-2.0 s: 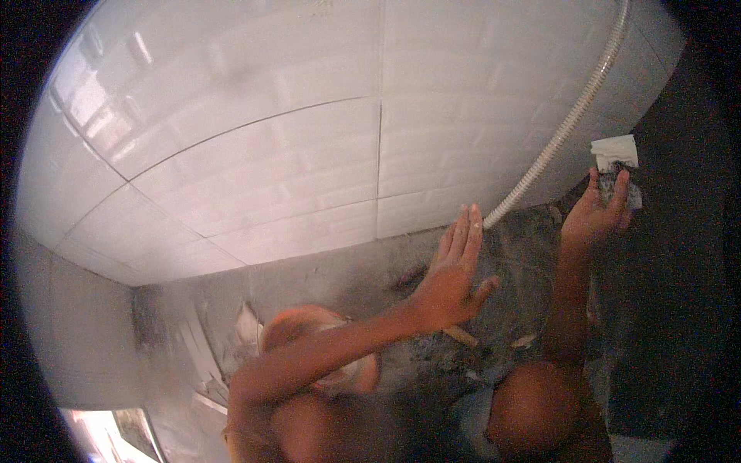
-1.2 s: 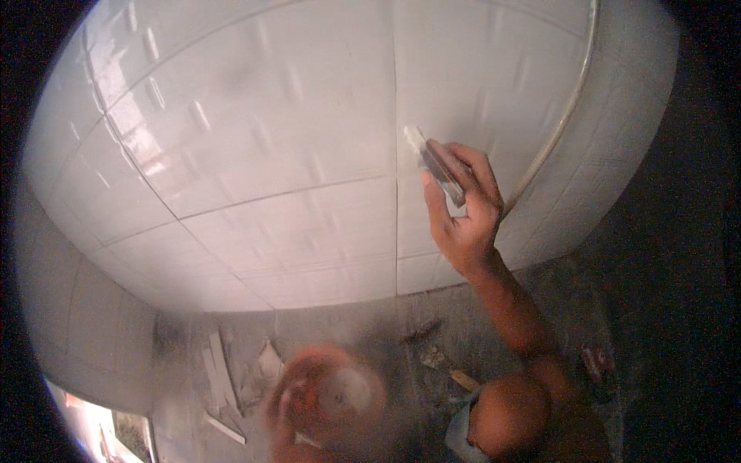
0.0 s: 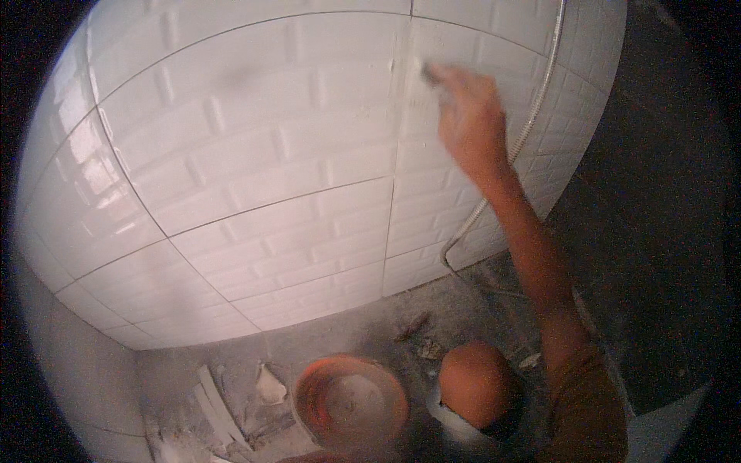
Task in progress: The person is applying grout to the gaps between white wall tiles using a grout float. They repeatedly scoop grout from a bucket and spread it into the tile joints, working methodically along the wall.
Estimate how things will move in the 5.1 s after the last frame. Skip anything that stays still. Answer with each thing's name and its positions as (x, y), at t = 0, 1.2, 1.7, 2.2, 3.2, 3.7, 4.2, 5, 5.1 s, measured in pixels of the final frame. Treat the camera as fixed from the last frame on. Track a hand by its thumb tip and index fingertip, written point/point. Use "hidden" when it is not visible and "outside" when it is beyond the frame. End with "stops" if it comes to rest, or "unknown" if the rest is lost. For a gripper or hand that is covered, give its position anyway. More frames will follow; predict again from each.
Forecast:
dark rubber grout float: (430, 74) (404, 115) (431, 119) (416, 205) (409, 178) (386, 137) (329, 360) (297, 404) (303, 403)
left hand: outside/(331, 461) outside unknown
right hand: (445, 103)/(433, 73) (433, 146)/(410, 112) (437, 148)/(431, 119) (432, 208)/(409, 189) (435, 189)/(403, 175) (407, 146)/(386, 123) (336, 369)/(323, 345) (379, 310)/(391, 286) (382, 310)/(393, 286)

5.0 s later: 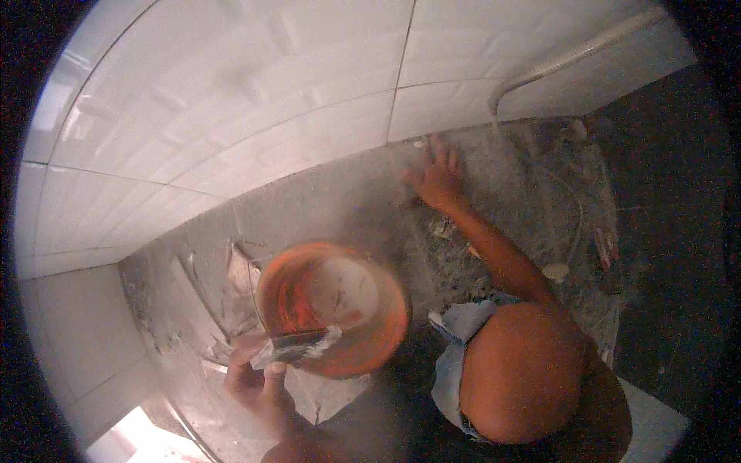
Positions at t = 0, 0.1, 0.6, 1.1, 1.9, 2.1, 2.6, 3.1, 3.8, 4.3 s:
dark rubber grout float: (298, 346) (305, 344) (330, 336) (335, 327) (287, 324) (309, 326) (376, 331) (335, 361) (290, 377) (309, 384)
left hand: (277, 365)/(254, 340) (287, 364)/(261, 338) (319, 350)/(292, 332) (319, 343)/(297, 322) (271, 345)/(256, 323) (288, 337)/(269, 323) (385, 337)/(362, 320) (346, 371)/(322, 355) (304, 388)/(281, 370) (319, 392)/(295, 374)
right hand: (406, 174)/(425, 145) (409, 174)/(427, 146) (414, 170)/(428, 146) (395, 180)/(393, 160) (439, 208)/(434, 184) (462, 209)/(461, 188) (461, 226)/(454, 208) (294, 219)/(276, 222) (254, 244)/(245, 250) (259, 244)/(253, 251)

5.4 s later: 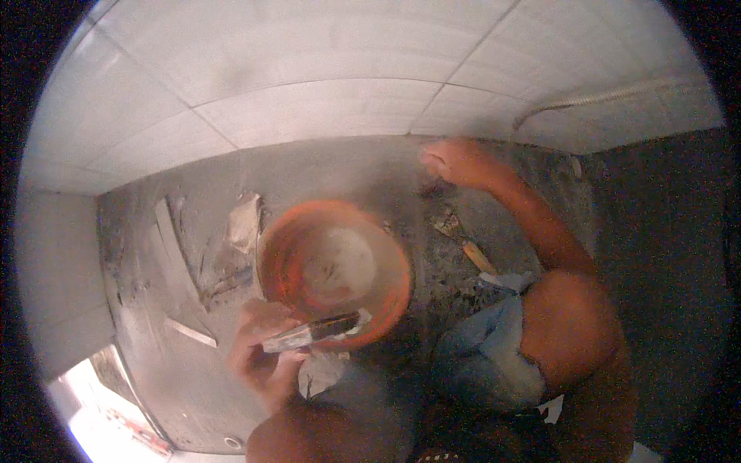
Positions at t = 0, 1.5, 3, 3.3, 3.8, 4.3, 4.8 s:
dark rubber grout float: (316, 331) (333, 325) (329, 328) (334, 325) (327, 329) (317, 317) (328, 299)
left hand: (314, 351)/(288, 324) (313, 344)/(284, 313) (305, 343)/(282, 317) (309, 340)/(283, 311) (302, 345)/(281, 318) (310, 327)/(288, 307) (299, 310)/(287, 294)
right hand: (431, 172)/(423, 158) (418, 171)/(428, 151) (421, 160)/(430, 150) (422, 161)/(429, 153) (438, 160)/(439, 150) (476, 179)/(482, 181) (475, 199)/(483, 203)

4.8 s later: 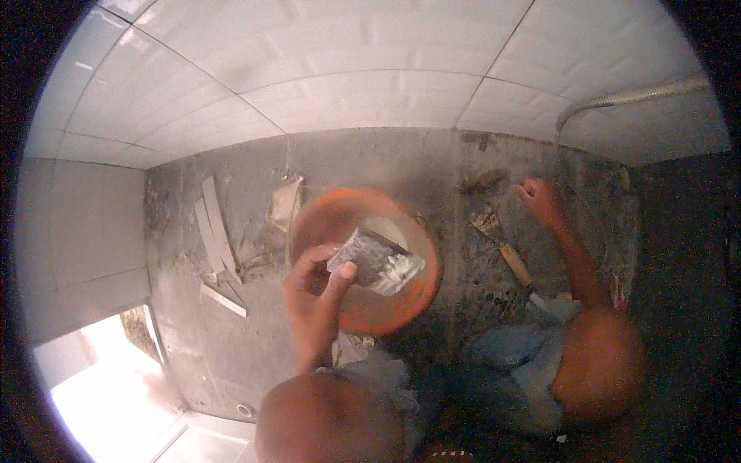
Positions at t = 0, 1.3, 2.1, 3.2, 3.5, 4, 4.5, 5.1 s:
dark rubber grout float: (375, 262) (359, 237) (344, 223) (358, 214) (352, 208) (354, 214) (347, 243) (333, 263)
putty knife with wooden handle: (504, 245) (503, 239) (533, 224) (569, 261) (565, 301) (512, 280) (410, 239) (401, 245)
left hand: (346, 269)/(336, 255) (339, 249)/(327, 226) (328, 240)/(313, 224) (339, 239)/(310, 216) (329, 228)/(307, 211) (333, 231)/(312, 210) (347, 265)/(327, 239) (334, 282)/(316, 261)
right hand: (515, 193)/(523, 198) (502, 242)/(503, 240) (540, 222)/(539, 235) (579, 259)/(573, 257) (574, 295)/(564, 297) (563, 223)/(555, 211) (430, 246)/(437, 236) (418, 252)/(430, 242)

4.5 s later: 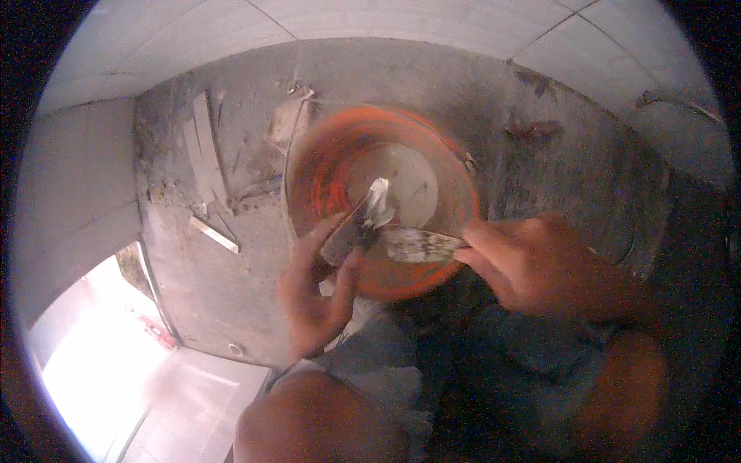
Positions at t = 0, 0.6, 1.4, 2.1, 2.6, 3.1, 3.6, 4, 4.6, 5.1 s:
dark rubber grout float: (358, 222) (335, 242) (352, 240) (357, 246) (335, 221) (333, 214) (285, 236) (305, 236) (333, 242) (376, 263)
putty knife with wooden handle: (446, 248) (428, 242) (411, 247) (437, 221) (448, 229) (419, 233) (425, 250) (404, 266) (438, 225) (452, 257)
left hand: (353, 252)/(331, 214) (334, 268)/(314, 236) (342, 272)/(336, 233) (324, 268)/(339, 248) (304, 238)/(306, 218) (313, 229)/(297, 217) (265, 251)/(288, 237) (284, 258)/(305, 257) (307, 214)/(328, 205) (347, 234)/(365, 219)
right hand: (468, 261)/(480, 246) (449, 253)/(467, 241) (439, 259)/(453, 243) (459, 236)/(477, 223) (470, 245)/(482, 231) (442, 251)/(451, 239) (459, 258)/(464, 243) (440, 278)/(435, 251) (463, 246)/(479, 234) (462, 249)/(474, 264)

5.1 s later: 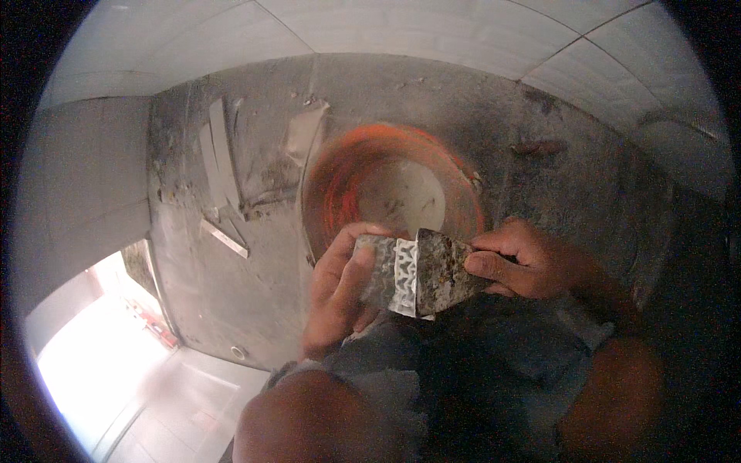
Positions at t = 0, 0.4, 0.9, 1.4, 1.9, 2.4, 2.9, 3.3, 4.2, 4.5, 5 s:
dark rubber grout float: (388, 273) (392, 271) (378, 265) (440, 220) (484, 233) (447, 218) (495, 181) (677, 116) hidden hidden hidden
putty knife with wooden handle: (461, 270) (468, 277) (456, 257) (471, 181) (443, 189) (419, 163) (446, 172) (394, 173) (363, 178) (352, 178) (342, 211)
left hand: (362, 245)/(379, 231) (354, 242)/(373, 229) (345, 253)/(357, 228) (429, 248)/(427, 205) (477, 262)/(476, 240) (445, 239)/(441, 220) (500, 246)/(481, 210) (450, 222)/(439, 193) (403, 215)/(401, 201) (393, 208)/(390, 196) (389, 235)/(386, 218)
right hand: (471, 262)/(481, 277) (479, 275)/(487, 279) (469, 255)/(470, 272) (479, 213)/(465, 198) (492, 224)/(488, 202) (477, 226)/(476, 190) (508, 218)/(507, 180) (684, 144)/(688, 121) unknown

